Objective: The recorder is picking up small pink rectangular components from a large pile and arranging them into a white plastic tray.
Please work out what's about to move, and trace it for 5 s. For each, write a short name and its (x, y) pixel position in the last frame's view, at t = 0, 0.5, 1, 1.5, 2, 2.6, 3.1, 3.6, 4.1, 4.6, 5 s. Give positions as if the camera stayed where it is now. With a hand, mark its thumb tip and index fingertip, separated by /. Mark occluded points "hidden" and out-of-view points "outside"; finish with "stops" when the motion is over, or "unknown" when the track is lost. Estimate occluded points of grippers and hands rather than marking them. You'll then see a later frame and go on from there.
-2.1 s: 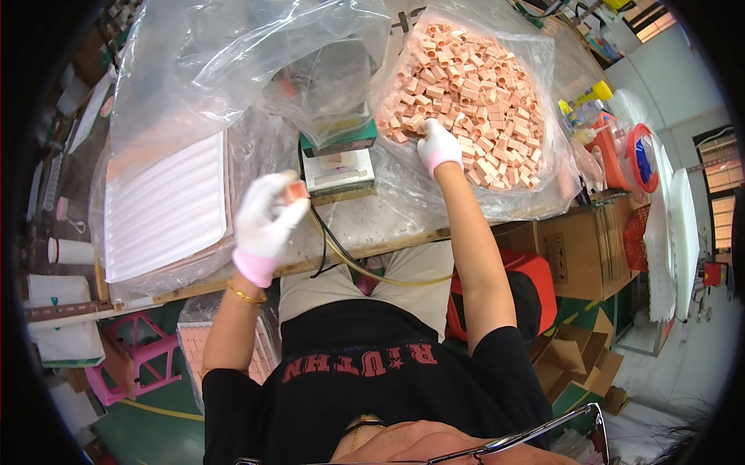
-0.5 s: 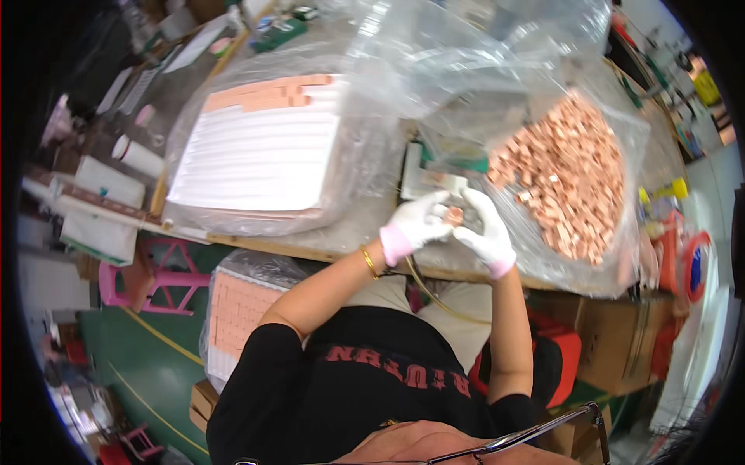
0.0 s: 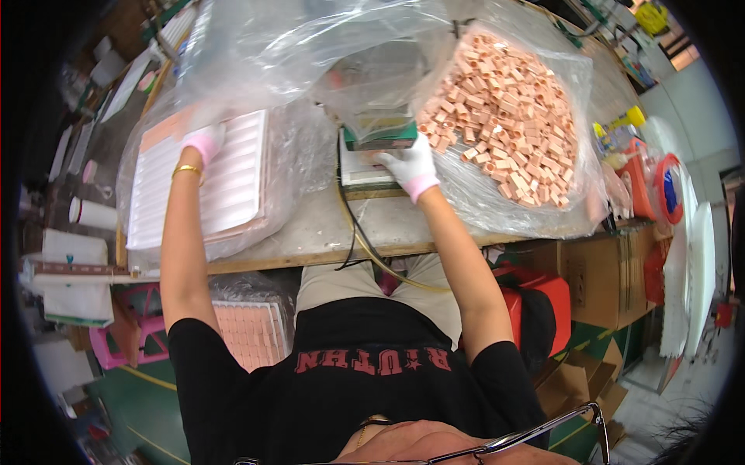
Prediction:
pink rectangular component: hidden hidden (363, 205) (373, 214) (395, 163) hidden hidden hidden hidden hidden hidden
pink hollow sleeve: hidden hidden (384, 201) (384, 213) (398, 162) hidden hidden hidden hidden hidden hidden
pink rectangular component: hidden hidden hidden hidden hidden hidden (368, 203) (369, 193) (375, 157) hidden hidden
bunch of pink components: hidden hidden hidden hidden hidden hidden hidden hidden hidden (304, 177) (369, 201)
left hand: (220, 119)/(221, 108) (224, 129)/(214, 113) (358, 207)/(366, 190) (370, 214)/(378, 195) (309, 162)/(307, 137) (211, 124)/(205, 112) (360, 197)/(365, 192) (354, 192)/(372, 186) (195, 130)/(194, 128) (303, 190)/(299, 168) (377, 216)/(373, 191)
right hand: (376, 158)/(382, 141) (433, 144)/(445, 142) (383, 209)/(375, 171) (386, 221)/(377, 182) (396, 164)/(403, 150) (445, 144)/(445, 140) (383, 211)/(373, 191) (372, 205)/(376, 179) (384, 159)/(391, 142) (434, 163)/(429, 149) (382, 207)/(382, 181)

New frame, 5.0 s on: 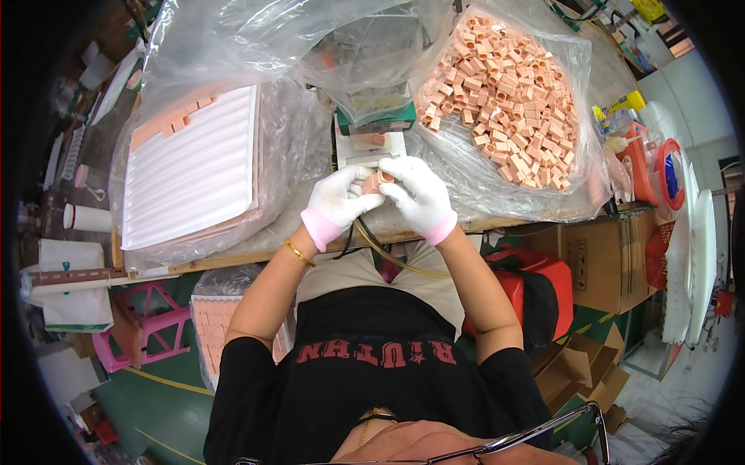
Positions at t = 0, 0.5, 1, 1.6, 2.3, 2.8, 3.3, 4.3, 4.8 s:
bunch of pink components: (370, 184) (335, 122) (330, 123) (352, 144) (206, 314) (251, 373) (244, 386) hidden hidden
bunch of pink components: hidden (383, 141) (380, 139) (383, 140) (401, 165) (383, 169) (305, 268) (283, 371) hidden
left hand: (378, 200)/(374, 175) (336, 142)/(320, 111) (344, 142)/(324, 114) (364, 151)/(347, 124) (227, 301)/(218, 289) (255, 366)/(248, 367) (272, 304)/(273, 281) (272, 374)/(285, 380) (273, 382)/(280, 376)
right hand: (383, 190)/(383, 164) (379, 154)/(390, 141) (376, 146)/(387, 130) (376, 149)/(378, 128) (390, 175)/(394, 144) (374, 179)/(376, 148) (302, 284)/(286, 255) (273, 311)/(252, 285) (283, 303)/(264, 279)

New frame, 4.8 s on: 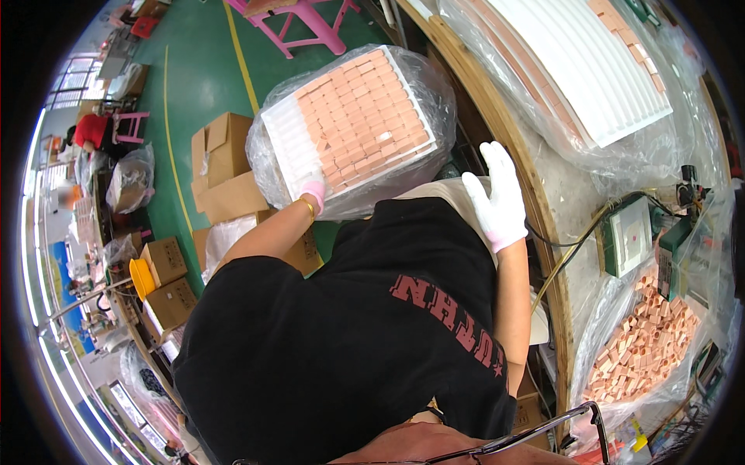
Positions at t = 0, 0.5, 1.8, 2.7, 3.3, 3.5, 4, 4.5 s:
bunch of pink components: hidden hidden hidden hidden (634, 181) (602, 248) (599, 258) (595, 251)
pink hollow sleeve: hidden hidden hidden hidden (614, 296) (615, 263) (609, 271) (616, 248)
left hand: (311, 165)/(319, 169) (317, 137)/(300, 138) (607, 55)/(623, 54) (631, 75)/(629, 67) (621, 193)/(636, 181) (594, 260)/(608, 243) (592, 272)/(601, 256) (616, 246)/(615, 246)
right hand: (466, 178)/(486, 147) (468, 183)/(488, 154) (558, 246)/(575, 222) (639, 293)/(646, 293) (618, 306)/(619, 293) (613, 272)/(625, 262) (600, 275)/(612, 266) (609, 257)/(615, 243)

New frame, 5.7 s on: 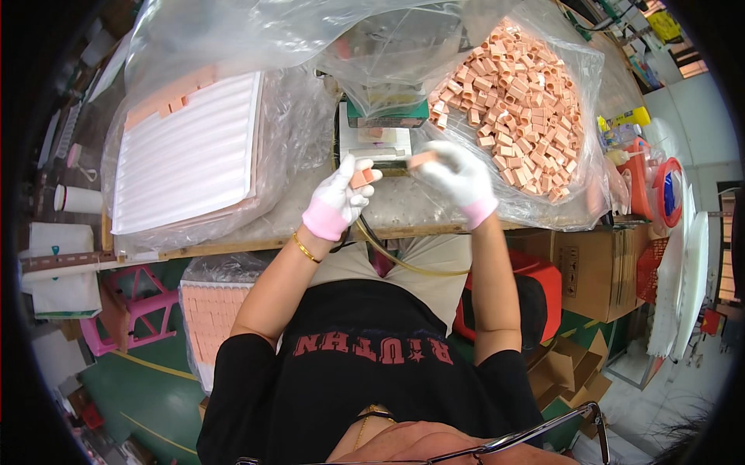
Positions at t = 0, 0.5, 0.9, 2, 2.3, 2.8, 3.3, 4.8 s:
bunch of pink components: (362, 178) (372, 178) (400, 137) hidden hidden hidden hidden hidden
bunch of pink components: hidden hidden hidden (192, 94) (219, 91) (367, 190) (371, 197) (390, 173)
pink hollow sleeve: hidden hidden hidden (462, 133) (440, 150) (400, 176) (394, 176) hidden
left hand: (345, 157)/(368, 164) (354, 156)/(384, 168) (334, 151)/(333, 127) (198, 100)/(188, 91) (215, 97)/(214, 89) (371, 171)/(378, 170) (373, 169)/(393, 173) (373, 175)/(396, 165)
right hand: (426, 170)/(427, 152) (375, 191)/(385, 158) (401, 138)/(403, 122) (463, 136)/(465, 128) (440, 154)/(446, 136) (405, 183)/(404, 161) (392, 197)/(397, 161) (393, 179)/(391, 156)

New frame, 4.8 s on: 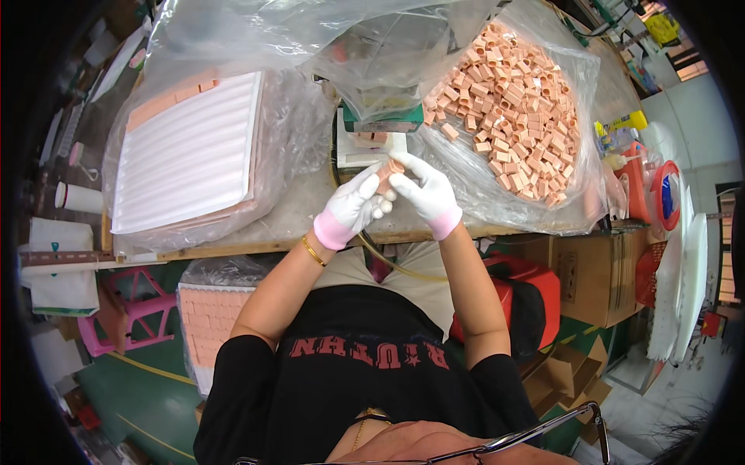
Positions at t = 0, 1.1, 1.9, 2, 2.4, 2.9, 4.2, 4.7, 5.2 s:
bunch of pink components: (388, 174) (340, 119) (342, 177) (328, 195) (195, 339) (254, 373) hidden hidden hidden
pink rectangular component: hidden (382, 132) (377, 179) (375, 185) (408, 183) (405, 180) (240, 369) hidden hidden
left hand: (371, 175)/(394, 166) (358, 139)/(338, 101) (356, 188)/(352, 167) (338, 205)/(335, 182) (207, 335)/(198, 331) (255, 371)/(246, 371) (230, 365)/(234, 364) (242, 378)/(245, 377) (194, 314)/(181, 314)
right hand: (391, 180)/(390, 157) (374, 132)/(384, 114) (376, 195)/(379, 176) (375, 203)/(376, 184) (407, 192)/(401, 182) (406, 184)/(400, 180) (288, 291)/(268, 265) (295, 284)/(280, 260) (308, 269)/(297, 242)

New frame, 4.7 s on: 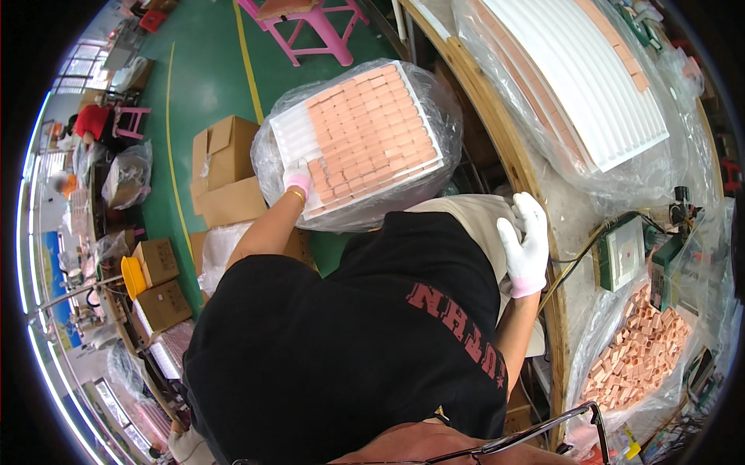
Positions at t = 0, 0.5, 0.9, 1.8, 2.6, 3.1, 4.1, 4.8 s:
bunch of pink components: hidden (658, 96) (648, 88) hidden (605, 294) (590, 311) (597, 282) (608, 275)
clear bag of pink sleeves: (632, 349) (632, 349) (632, 349) (642, 357) (643, 335) (638, 328) (638, 357) (638, 357)
left hand: (306, 158)/(306, 159) (387, 90)/(380, 74) (628, 77)/(644, 74) (664, 84)/(662, 80) (580, 283)/(591, 266) (550, 300)/(571, 291) (582, 283)/(585, 276) (593, 283)/(607, 275)
right hand: (502, 224)/(519, 201) (531, 241)/(551, 223) (566, 292)/(585, 283) (652, 280)/(658, 282) (651, 383)/(652, 383) (661, 345)/(656, 350) (640, 343)/(647, 340) (600, 306)/(617, 295)

